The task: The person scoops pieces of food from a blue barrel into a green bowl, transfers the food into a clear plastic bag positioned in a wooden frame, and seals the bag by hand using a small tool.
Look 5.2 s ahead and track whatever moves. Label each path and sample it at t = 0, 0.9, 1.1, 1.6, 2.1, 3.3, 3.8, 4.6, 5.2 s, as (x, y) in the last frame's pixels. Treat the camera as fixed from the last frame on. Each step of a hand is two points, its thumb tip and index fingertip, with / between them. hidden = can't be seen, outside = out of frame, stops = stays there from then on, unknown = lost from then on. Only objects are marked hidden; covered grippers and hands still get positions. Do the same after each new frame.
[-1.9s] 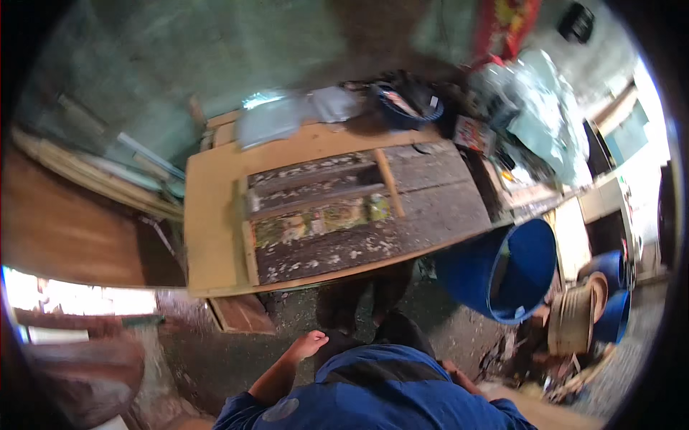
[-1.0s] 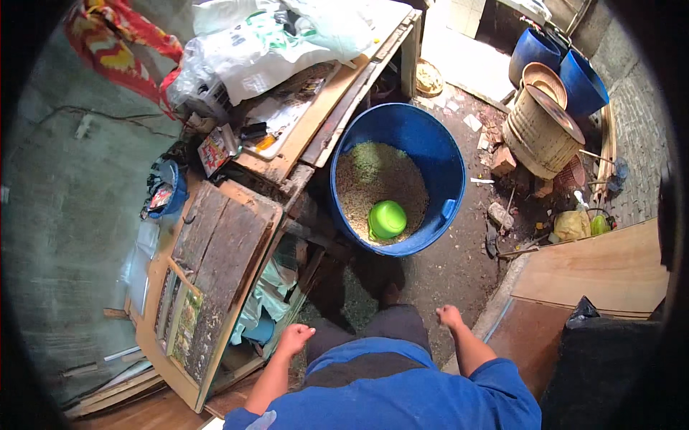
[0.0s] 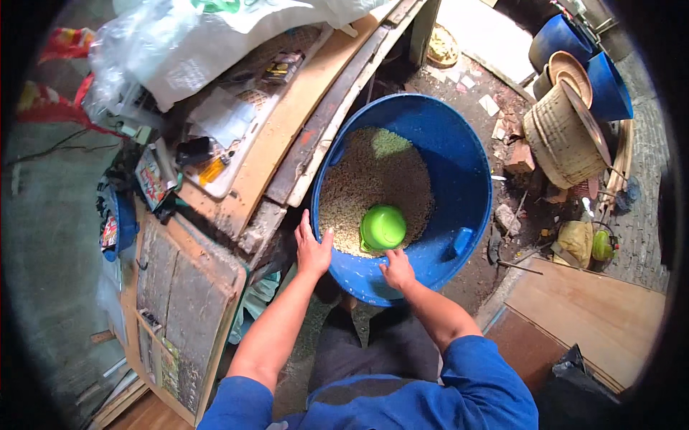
green plastic bowl with handles: (382, 228) (415, 215) (417, 218) (388, 210) (378, 196) (350, 197) (371, 199) (359, 215) (419, 223)
left hand: (330, 232)/(303, 210) (323, 229)/(304, 217) (324, 229)/(305, 216) (324, 229)/(305, 216) (325, 229)/(306, 218) (325, 231)/(304, 219) (327, 230)/(307, 219) (325, 225)/(306, 213) (382, 268)/(348, 240)
right hand: (381, 266)/(387, 252) (402, 224)/(426, 220) (411, 226)/(436, 221) (388, 227)/(416, 214) (384, 216)/(407, 198) (359, 215)/(375, 200) (377, 219)/(399, 197) (378, 236)/(388, 213) (424, 259)/(442, 242)

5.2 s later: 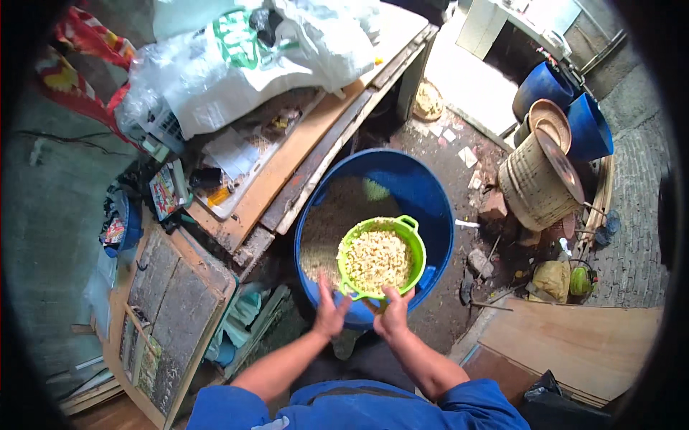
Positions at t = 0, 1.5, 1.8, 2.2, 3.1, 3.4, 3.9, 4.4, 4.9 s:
green plastic bowl with handles: (381, 258) (393, 338) (389, 339) (391, 336) (348, 384) (311, 421) outside outside (180, 424)
left hand: (348, 293)/(323, 270) (358, 348)/(362, 292) (355, 347)/(357, 296) (364, 346)/(359, 297) (327, 398)/(301, 364) outside/(269, 404) outside outside outside
right hand: (385, 289)/(404, 277) (407, 293)/(394, 284) (414, 321)/(409, 316) (407, 324)/(395, 310) (347, 374)/(342, 369) (295, 419)/(289, 419) outside (326, 337)/(322, 328) (274, 375)/(277, 366)

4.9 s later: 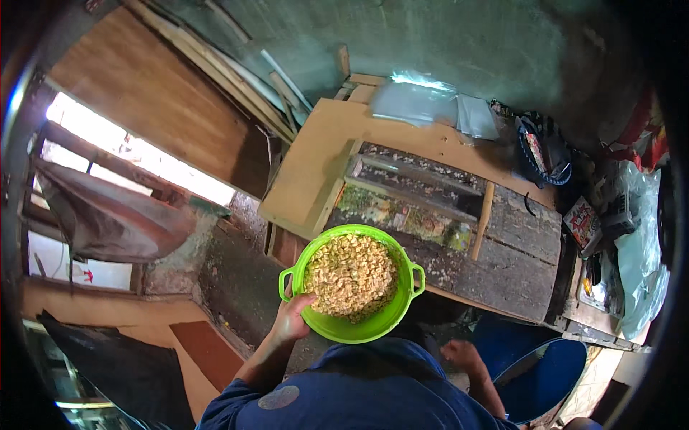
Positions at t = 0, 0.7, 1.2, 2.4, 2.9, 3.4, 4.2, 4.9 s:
green plastic bowl with handles: (352, 284) (366, 235) (364, 217) (381, 209) (403, 217) (426, 221) (404, 212) (372, 206)
left hand: (311, 296)/(314, 271) (323, 238)/(335, 224) (325, 200)/(345, 203) (344, 183)/(366, 191) (366, 187)/(387, 198) (388, 192)/(409, 204) (366, 182)/(391, 196) (332, 183)/(355, 189)
right hand: (440, 354)/(443, 349) (385, 282)/(434, 222) (375, 242)/(429, 213) (405, 225)/(447, 213) (426, 232)/(467, 224) (457, 235)/(492, 228) (438, 222)/(470, 215) (401, 213)/(439, 201)

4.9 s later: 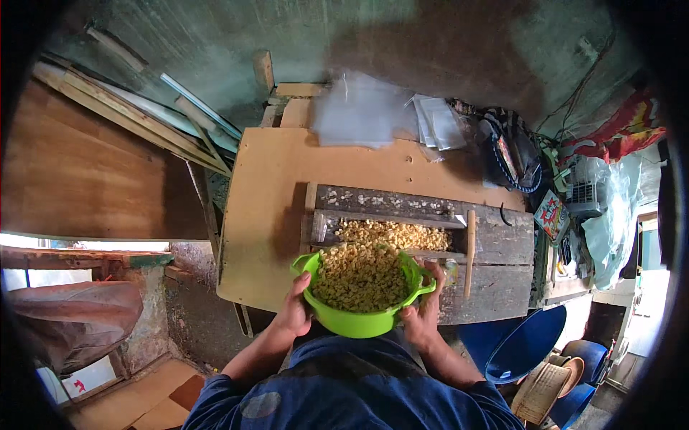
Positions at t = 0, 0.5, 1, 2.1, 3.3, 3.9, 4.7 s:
green plastic bowl with handles: (362, 291) (302, 301) (284, 301) (356, 282) (370, 281) (350, 299) (294, 306)
left hand: (305, 273)/(327, 262) (250, 308)/(269, 292) (227, 317)/(245, 290) (294, 257)/(322, 256) (307, 253)/(338, 253) (290, 285)/(317, 275) (232, 312)/(253, 289)
right hand: (408, 311)/(430, 261) (381, 271)/(386, 246) (365, 250)/(358, 239) (407, 282)/(416, 248) (419, 283)/(431, 251) (425, 295)/(433, 267) (408, 245)/(407, 239)

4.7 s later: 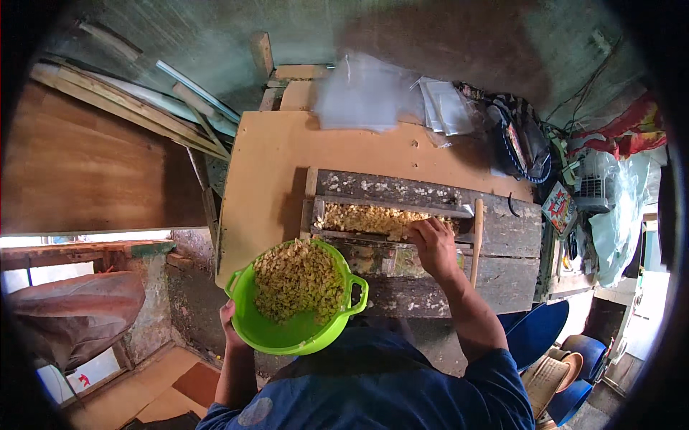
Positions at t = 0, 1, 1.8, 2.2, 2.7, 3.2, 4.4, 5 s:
green plastic bowl with handles: (294, 297) (300, 301) (291, 303) (296, 303) (295, 303) (293, 307) (291, 314) (285, 313)
left hand: (230, 304)/(251, 280) (239, 309)/(261, 287) (233, 311)/(253, 293) (238, 309)/(259, 293) (243, 315)/(255, 293) (235, 316)/(251, 296) (237, 327)/(244, 311) (226, 327)/(241, 316)
right hand: (413, 233)/(412, 227) (404, 249)/(405, 233) (404, 251)/(410, 233) (409, 251)/(403, 239) (381, 233)/(378, 217) (388, 228)/(369, 219) (357, 218)/(342, 194) (352, 222)/(339, 197)

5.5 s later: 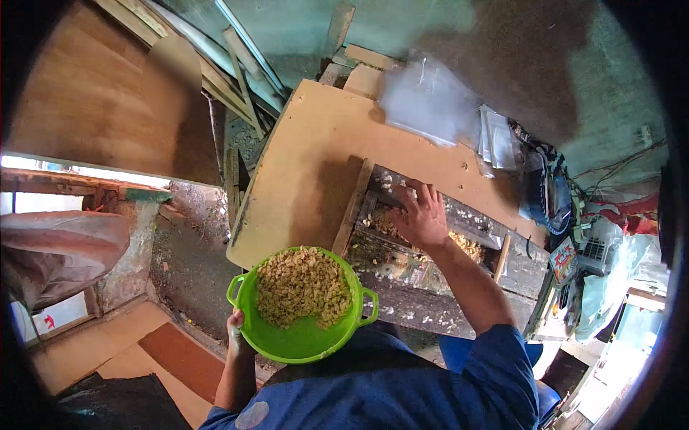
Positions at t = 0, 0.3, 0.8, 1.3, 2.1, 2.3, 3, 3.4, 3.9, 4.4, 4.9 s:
green plastic bowl with handles: (300, 304) (301, 303) (307, 303) (318, 303) (326, 302) (326, 303) (322, 302) stops
left hand: (236, 307)/(251, 293) (238, 306)/(253, 291) (243, 303)/(259, 288) (261, 304)/(277, 280) (273, 300)/(289, 283) (275, 302)/(289, 282) (264, 306)/(279, 280) (263, 308)/(276, 281) (259, 305)/(278, 283) (262, 308)/(276, 282) (262, 310)/(275, 283)
right hand: (395, 212)/(399, 185) (412, 218)/(415, 193) (413, 258)/(407, 240) (420, 262)/(414, 250) (429, 243)/(433, 229) (424, 242)/(426, 229) (407, 225)/(414, 210) (405, 220)/(412, 206) (417, 225)/(424, 212) (400, 221)/(407, 211) (446, 234)/(446, 228)

